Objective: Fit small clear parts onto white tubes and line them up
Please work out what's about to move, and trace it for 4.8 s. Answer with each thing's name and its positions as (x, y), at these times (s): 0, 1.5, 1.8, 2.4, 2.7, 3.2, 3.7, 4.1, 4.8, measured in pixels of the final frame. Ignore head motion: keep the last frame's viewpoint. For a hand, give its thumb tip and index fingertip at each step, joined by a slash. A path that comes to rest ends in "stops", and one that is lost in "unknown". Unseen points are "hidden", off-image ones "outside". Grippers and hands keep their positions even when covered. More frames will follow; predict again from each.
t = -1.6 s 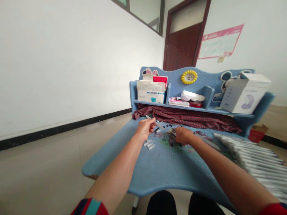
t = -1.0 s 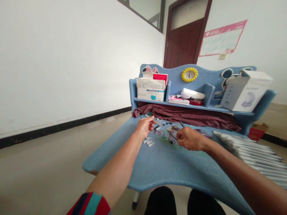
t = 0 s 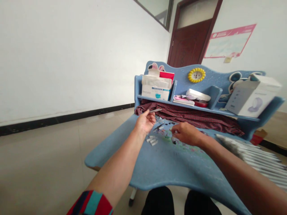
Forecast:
translucent white pen tube: (152, 112) (164, 121) (165, 121) (166, 122) (166, 122) (167, 122) (166, 122) (167, 122) (169, 121)
left hand: (150, 110)/(151, 113) (166, 118)/(164, 122) (166, 118)/(165, 122) (167, 118)/(165, 122) (166, 119)/(165, 122) (167, 119)/(166, 122) (167, 119)/(166, 123) (168, 119)/(166, 123) (170, 118)/(170, 120)
right hand: (176, 134)/(173, 136) (177, 133)/(176, 136) (177, 134)/(176, 137) (176, 132)/(177, 135) (176, 133)/(175, 136) (176, 130)/(174, 136) (175, 132)/(175, 137) (175, 133)/(176, 138) (181, 129)/(180, 135)

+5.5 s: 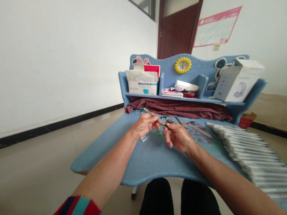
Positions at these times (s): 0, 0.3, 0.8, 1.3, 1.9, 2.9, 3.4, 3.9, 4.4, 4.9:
translucent white pen tube: (154, 116) (154, 117) (154, 118) (150, 116) (145, 112) (143, 112) (151, 114) (152, 116) stops
small pen tip piece: hidden hidden hidden hidden hidden (163, 113) (165, 119) (163, 120) stops
left hand: (159, 118)/(159, 119) (159, 118)/(159, 119) (157, 118)/(158, 121) (153, 115)/(154, 117) (146, 110)/(147, 112) (146, 110)/(146, 112) (152, 112)/(153, 115) (155, 114)/(156, 117) stops
right hand: (166, 125)/(165, 131) (165, 124)/(164, 131) (163, 128)/(165, 130) (165, 133)/(166, 135) (168, 126)/(169, 128) (166, 116)/(164, 116) (168, 120)/(168, 118) (165, 121)/(165, 120) stops

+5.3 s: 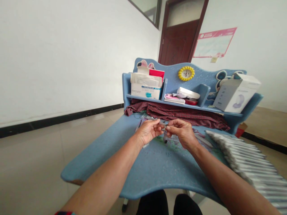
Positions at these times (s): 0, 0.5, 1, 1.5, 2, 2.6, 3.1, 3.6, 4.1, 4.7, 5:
translucent white pen tube: (156, 122) (155, 121) (156, 121) (156, 121) (157, 121) (157, 121) (158, 120) (155, 119) (152, 118) (157, 120) (163, 121)
left hand: (160, 120)/(161, 123) (161, 121)/(160, 124) (161, 121)/(160, 124) (161, 121)/(161, 125) (161, 122)/(161, 125) (163, 122)/(162, 125) (164, 123)/(164, 123) (162, 121)/(161, 124) (159, 119)/(157, 122) (164, 125)/(163, 126) (156, 130)/(153, 132)
right hand: (168, 128)/(169, 126) (168, 129)/(166, 131) (167, 129)/(168, 132) (166, 129)/(166, 134) (166, 129)/(166, 132) (167, 129)/(168, 132) (171, 128)/(170, 135) (189, 127)/(189, 128) (186, 132)/(186, 132) (165, 130)/(163, 132) (170, 129)/(167, 131)

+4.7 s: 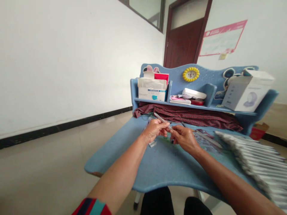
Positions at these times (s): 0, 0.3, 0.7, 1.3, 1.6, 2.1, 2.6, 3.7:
translucent white pen tube: (163, 121) (169, 121) (170, 123) (165, 127) (164, 128) (163, 131) (164, 127) (167, 127)
small clear end plug: hidden hidden hidden (148, 130) (146, 122) (152, 124) (156, 121) (160, 125)
left hand: (170, 124)/(169, 126) (162, 130)/(160, 131) (153, 146)/(154, 148) (149, 131)/(147, 129) (146, 123)/(145, 121) (153, 124)/(151, 124) (157, 121)/(154, 121) (162, 125)/(160, 124)
right hand: (171, 130)/(169, 132) (176, 129)/(173, 131) (177, 130)/(175, 133) (173, 134)/(173, 138) (172, 135)/(173, 139) (172, 136)/(173, 140) (173, 134)/(174, 140) (179, 130)/(176, 129)

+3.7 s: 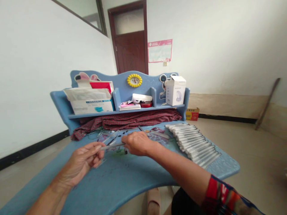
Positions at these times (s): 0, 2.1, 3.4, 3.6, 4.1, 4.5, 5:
thin dark pen refill: hidden hidden (128, 143) (118, 152) (115, 158) (111, 156) (102, 154)
left hand: (103, 148)/(104, 146) (98, 149)/(99, 154) (93, 148)/(93, 151) (91, 148)/(91, 152) (90, 148)/(89, 153) (92, 149)/(91, 153) (93, 148)/(93, 152)
right hand: (127, 145)/(126, 144) (159, 140)/(158, 137) (138, 146)/(139, 149) (130, 155)/(131, 159) (129, 160)/(131, 162) (125, 157)/(126, 160) (111, 154)/(113, 157)

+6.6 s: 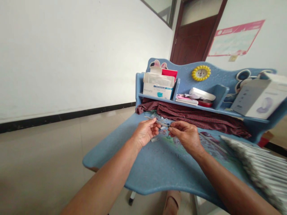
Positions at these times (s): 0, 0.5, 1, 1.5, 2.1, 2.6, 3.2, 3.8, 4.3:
right hand: (169, 128)/(171, 128) (169, 130)/(170, 131) (170, 131)/(168, 134) (169, 134)/(170, 141) (171, 131)/(170, 139) (172, 131)/(171, 142) (170, 131)/(169, 140) (169, 133)/(169, 141) (171, 132)/(171, 139)

